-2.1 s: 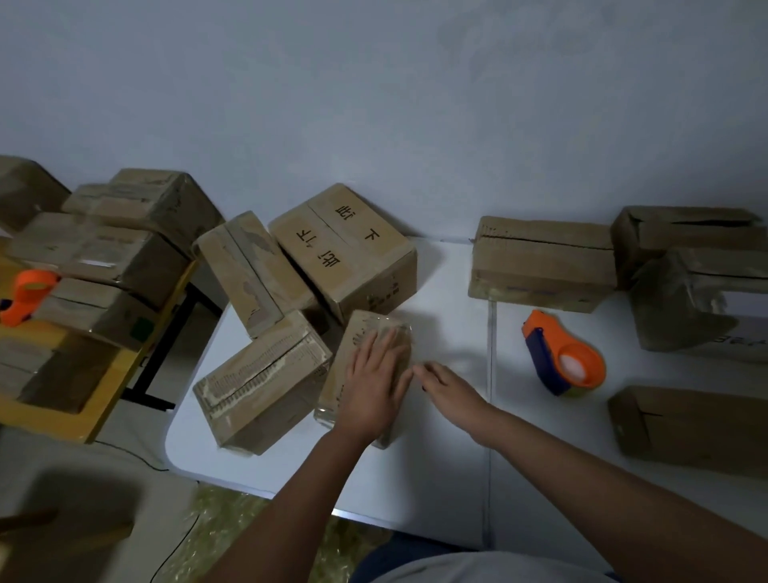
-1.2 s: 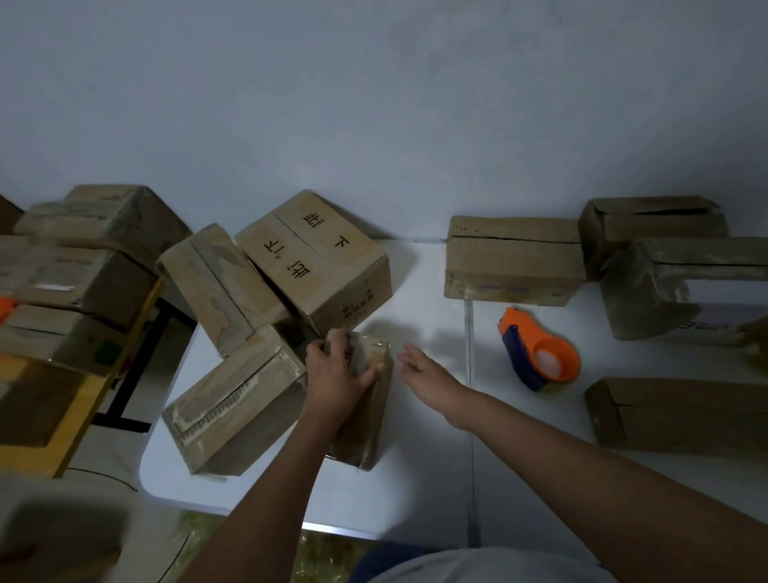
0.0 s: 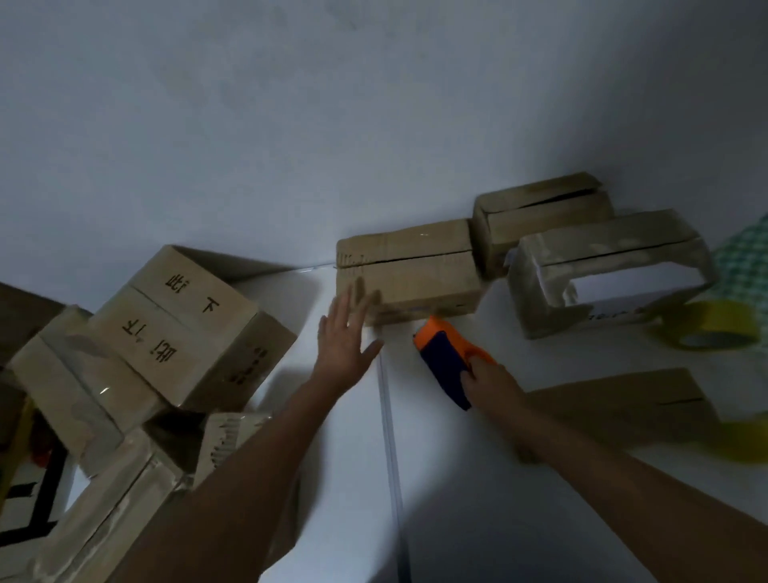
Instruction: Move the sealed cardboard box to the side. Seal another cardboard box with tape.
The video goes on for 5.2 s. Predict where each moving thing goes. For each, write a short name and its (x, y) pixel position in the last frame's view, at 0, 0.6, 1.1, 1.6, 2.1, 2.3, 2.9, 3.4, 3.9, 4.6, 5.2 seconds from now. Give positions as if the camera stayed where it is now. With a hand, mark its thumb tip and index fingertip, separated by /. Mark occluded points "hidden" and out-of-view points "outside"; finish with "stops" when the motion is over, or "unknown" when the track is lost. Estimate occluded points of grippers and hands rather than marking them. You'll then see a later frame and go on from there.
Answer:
orange and blue tape dispenser: (451, 358) (478, 313) (432, 401) (444, 417) (457, 424) (460, 434) (474, 430) (461, 422) (451, 414) (446, 415) (528, 446)
plain brown rectangular cardboard box: (408, 272) (404, 292) (430, 411) (430, 418) (428, 416) (428, 416) (428, 416) (428, 416) (428, 416) (433, 412) (422, 403)
left hand: (380, 340)/(365, 295) (376, 333)/(382, 288) (396, 454)/(401, 399) (367, 384)/(397, 390) (398, 391)/(407, 401) (406, 408)/(407, 409) (324, 380)/(331, 379) (327, 380)/(330, 388) (346, 389)/(354, 393) (364, 373)/(351, 354) (359, 362)/(352, 350)
right hand: (463, 369)/(468, 371) (496, 289)/(506, 331) (440, 368)/(466, 399) (449, 384)/(462, 407) (459, 387)/(466, 398) (459, 398)/(465, 403) (461, 398)/(495, 413) (442, 390)/(481, 402) (437, 385)/(476, 395) (432, 386)/(472, 399) (508, 414)/(551, 437)

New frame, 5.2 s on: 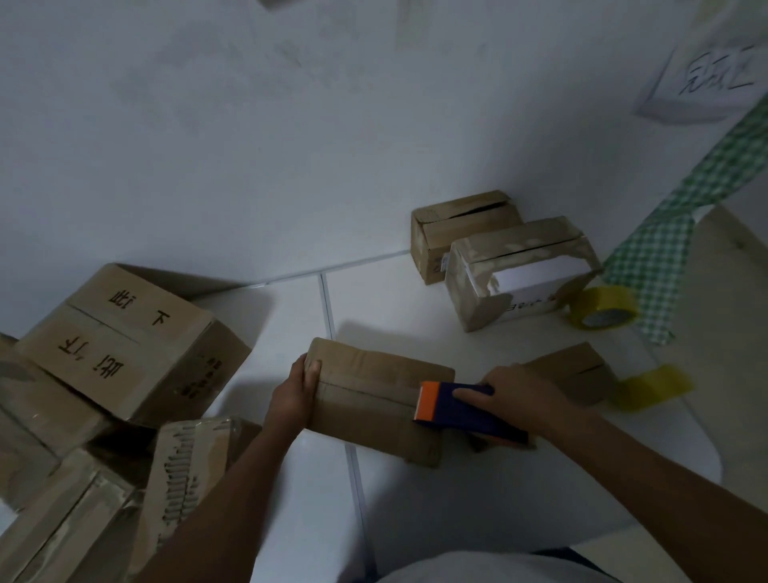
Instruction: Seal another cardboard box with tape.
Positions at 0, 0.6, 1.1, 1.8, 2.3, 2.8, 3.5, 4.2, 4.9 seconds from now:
orange and blue tape dispenser: (468, 411) (417, 420) (444, 441) (421, 436) (436, 452) (418, 442) (414, 458) (415, 461) (428, 454)
plain brown rectangular cardboard box: (377, 398) (344, 391) (332, 383) (310, 368) (314, 367) (314, 366) (316, 353) (317, 353) (318, 360)
left hand: (316, 362)/(308, 355) (351, 372)/(325, 338) (341, 367)/(321, 332) (357, 400)/(344, 371) (370, 390)/(354, 358) (379, 392)/(354, 366) (321, 430)/(325, 368) (321, 427)/(325, 371) (301, 436)/(321, 384)
right hand: (450, 388)/(488, 406) (406, 398)/(445, 413) (441, 418)/(473, 443) (422, 414)/(451, 442) (434, 431)/(465, 458) (409, 412)/(436, 438) (401, 434)/(415, 443) (366, 413)/(365, 427) (421, 469)/(430, 457)

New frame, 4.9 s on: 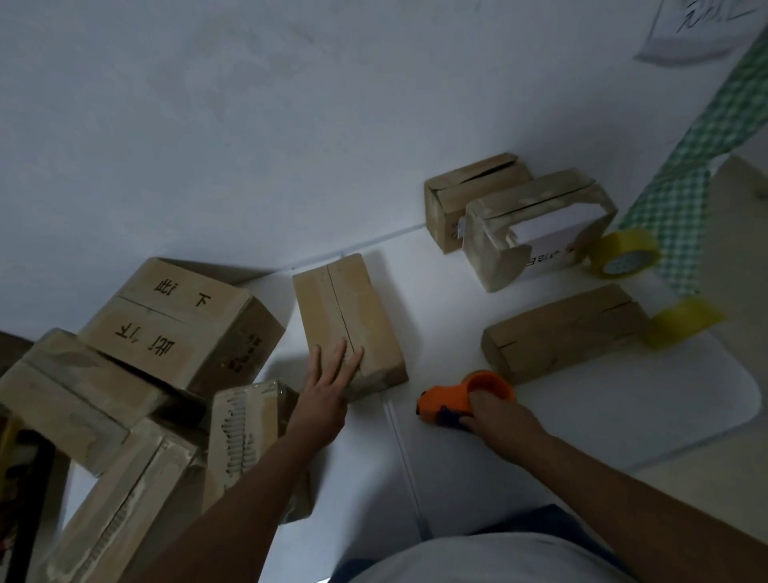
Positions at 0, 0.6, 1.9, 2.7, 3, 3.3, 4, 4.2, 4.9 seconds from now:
orange and blue tape dispenser: (463, 402) (471, 352) (517, 343) (510, 344) (497, 356) (469, 368) (469, 380) (466, 380) (476, 383)
plain brown rectangular cardboard box: (349, 327) (400, 316) (404, 316) (404, 316) (396, 316) (383, 313) stops
left hand: (341, 399)/(355, 347) (409, 375)/(408, 338) (334, 371)/(340, 374) (346, 376)/(348, 379) (361, 366)/(335, 371) (339, 356)/(314, 356) (305, 343)/(310, 347) (295, 345)/(286, 334) (409, 363)/(416, 331)
right hand: (459, 415)/(466, 406) (485, 328)/(492, 354) (497, 328)/(534, 328) (482, 328)/(516, 324) (470, 332)/(512, 338) (451, 348)/(490, 359) (456, 356)/(487, 370) (451, 354)/(486, 369) (466, 364)/(501, 371)

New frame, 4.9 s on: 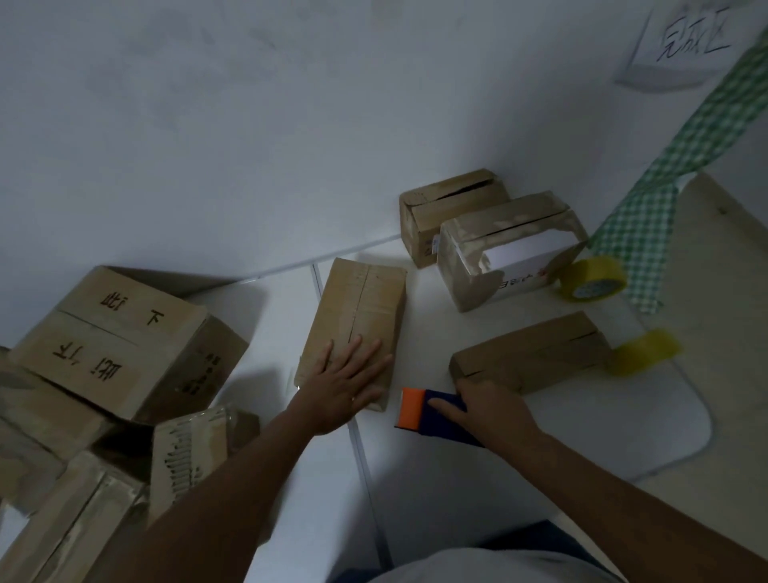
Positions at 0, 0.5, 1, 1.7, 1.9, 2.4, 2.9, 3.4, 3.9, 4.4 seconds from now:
orange and blue tape dispenser: (442, 416) (466, 426) (442, 430) (454, 438) (456, 430) stops
left hand: (376, 391)/(385, 356) (376, 389)/(385, 354) (381, 400)/(388, 395) (394, 397)/(402, 388) (393, 395)/(401, 386) (385, 364)/(391, 346) (370, 374)/(361, 331) (373, 387)/(361, 341) (391, 378)/(368, 341) (374, 387)/(367, 336)
right hand: (432, 398)/(467, 404) (452, 406)/(485, 413) (433, 406)/(463, 424) (447, 424)/(456, 429) (429, 403)/(431, 382) (416, 365)/(414, 362) (422, 352)/(417, 356) (422, 348)/(416, 351) (426, 346)/(421, 345) (404, 338)/(399, 339)

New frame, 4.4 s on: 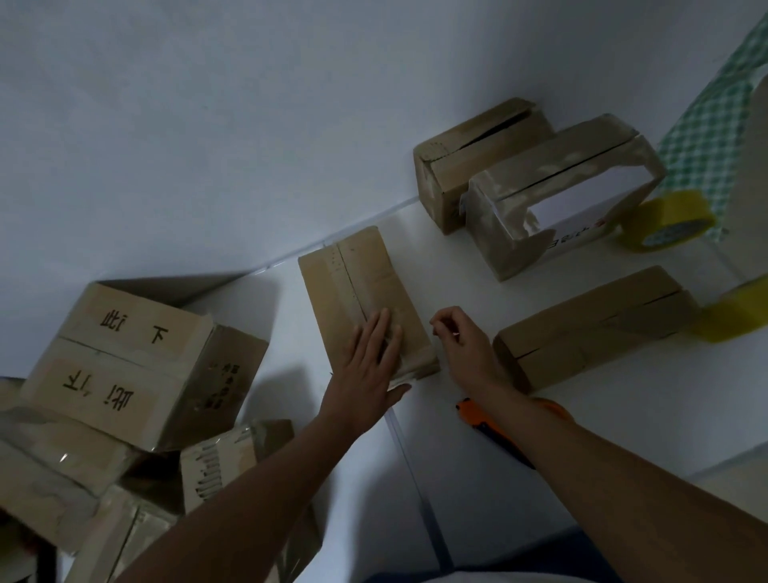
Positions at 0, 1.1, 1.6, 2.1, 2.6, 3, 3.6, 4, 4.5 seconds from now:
left hand: (409, 382)/(394, 326) (405, 392)/(398, 330) (412, 394)/(401, 333) (302, 382)/(310, 393) (328, 407)/(329, 405) (325, 403)/(330, 399) (346, 370)/(332, 366) (320, 376)/(339, 379) (355, 403)/(342, 360)
right hand: (437, 324)/(432, 325) (409, 379)/(419, 329) (417, 385)/(422, 322) (366, 394)/(353, 342) (368, 401)/(366, 353) (372, 398)/(363, 351) (371, 394)/(362, 349) (372, 392)/(365, 350) (367, 397)/(368, 355)

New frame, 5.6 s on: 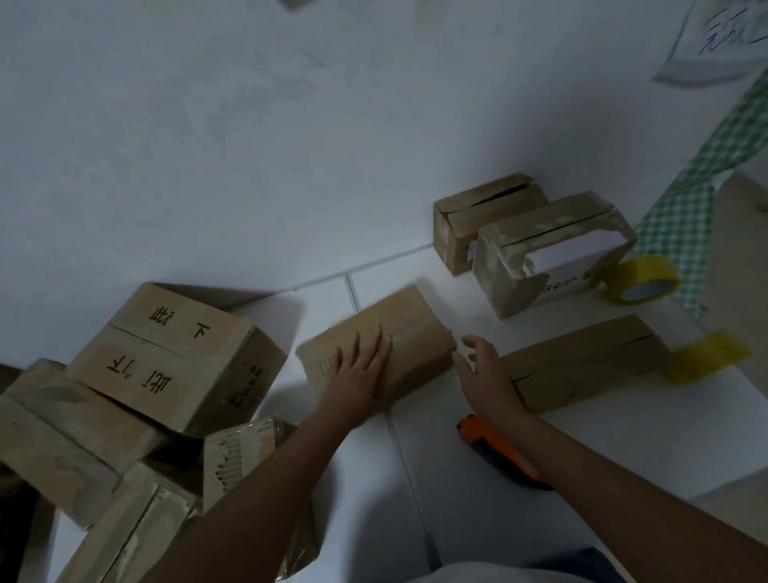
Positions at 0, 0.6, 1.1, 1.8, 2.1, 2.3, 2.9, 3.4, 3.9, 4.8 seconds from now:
orange and blue tape dispenser: (506, 450) (506, 450) (506, 450) (515, 447) (503, 446) (499, 438) (481, 426) (475, 416) (505, 405) (491, 381)
plain brown rectangular cardboard box: (377, 346) (373, 341) (368, 344) (374, 347) (400, 329) stops
left hand: (382, 390)/(386, 334) (394, 383)/(376, 338) (399, 408)/(374, 355) (378, 408)/(391, 371) (373, 385)/(401, 350) (403, 364)/(413, 349) (420, 392)/(431, 393) (414, 382)/(421, 382) (317, 377)/(322, 378) (331, 366)/(329, 371)
right hand: (455, 350)/(462, 336) (443, 340)/(451, 324) (462, 391)/(466, 395) (509, 456)/(511, 445) (512, 437)/(505, 419) (511, 418)/(509, 427) (488, 395)/(485, 405) (461, 384)/(482, 387) (489, 376)/(512, 378) (463, 356)/(503, 356)

